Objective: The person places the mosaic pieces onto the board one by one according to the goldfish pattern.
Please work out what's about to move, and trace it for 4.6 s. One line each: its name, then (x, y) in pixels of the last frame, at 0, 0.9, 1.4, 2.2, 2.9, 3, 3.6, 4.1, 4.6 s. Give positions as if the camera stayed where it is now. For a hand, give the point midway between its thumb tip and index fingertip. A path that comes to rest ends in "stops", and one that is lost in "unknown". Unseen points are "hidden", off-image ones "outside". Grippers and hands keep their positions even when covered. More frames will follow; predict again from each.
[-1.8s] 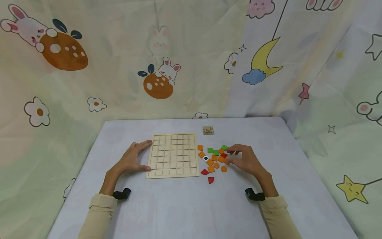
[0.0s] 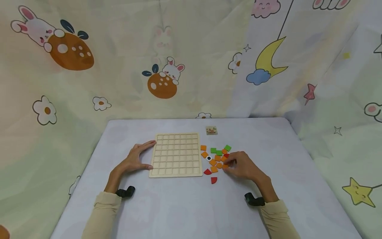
orange round mosaic piece: (225, 167) (207, 157) (198, 157) (179, 156) (162, 156) (160, 157) (158, 159) stops
right hand: (225, 169) (207, 160) (198, 158) (179, 156) (162, 157) (160, 158) (157, 158) (156, 159) (164, 156)

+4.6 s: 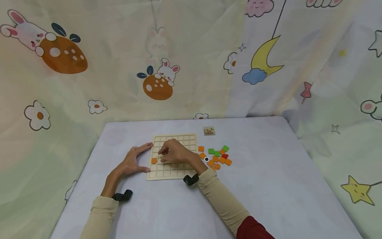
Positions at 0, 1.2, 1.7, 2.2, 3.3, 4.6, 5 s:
orange round mosaic piece: (222, 151) (222, 151) (222, 151) (223, 152) (219, 149) (184, 148) (174, 148)
right hand: (161, 158) (206, 150) (222, 150) (224, 152) (220, 151) (184, 149) (174, 148)

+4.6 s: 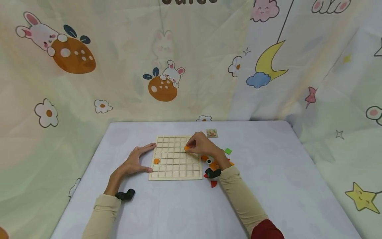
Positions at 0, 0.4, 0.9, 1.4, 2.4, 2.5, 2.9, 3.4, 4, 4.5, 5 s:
orange round mosaic piece: (187, 149) (177, 149) (166, 148) (160, 149) stops
right hand: (187, 150) (177, 149) (166, 149) (160, 149) (166, 149) (169, 149) (185, 149) (203, 151) (212, 154) (215, 156) (218, 163)

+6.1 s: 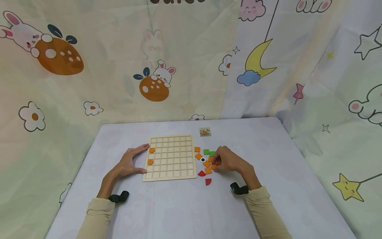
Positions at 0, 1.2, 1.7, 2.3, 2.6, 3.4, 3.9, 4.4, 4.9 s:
orange round mosaic piece: (214, 167) (199, 162) (185, 162) (172, 164) (166, 165) (157, 167) stops
right hand: (214, 169) (200, 164) (185, 164) (172, 165) (167, 166) (157, 168) (156, 169) (156, 169) (167, 163)

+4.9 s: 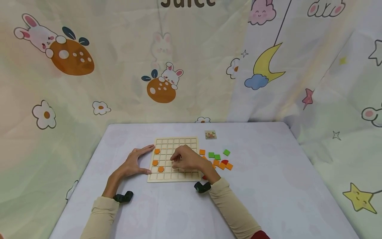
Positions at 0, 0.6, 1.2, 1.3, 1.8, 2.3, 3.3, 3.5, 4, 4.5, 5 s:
red quarter-circle mosaic piece: (206, 177) (206, 177) (206, 177) (206, 177) (206, 177) (206, 177) (206, 177) (206, 176) (206, 176) (199, 171) (184, 169)
right hand: (172, 165) (188, 161) (202, 161) (205, 162) (212, 165) (217, 166) (208, 178) (207, 178) (207, 179) (200, 175) (185, 172)

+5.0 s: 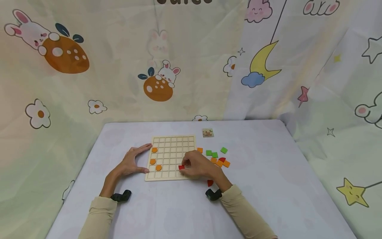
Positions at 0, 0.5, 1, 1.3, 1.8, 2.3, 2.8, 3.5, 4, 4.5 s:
red quarter-circle mosaic piece: (181, 167) (170, 166) (165, 167) stops
right hand: (183, 170) (170, 169) (165, 169) (165, 169) (165, 170) (174, 169) (195, 162) (206, 162) stops

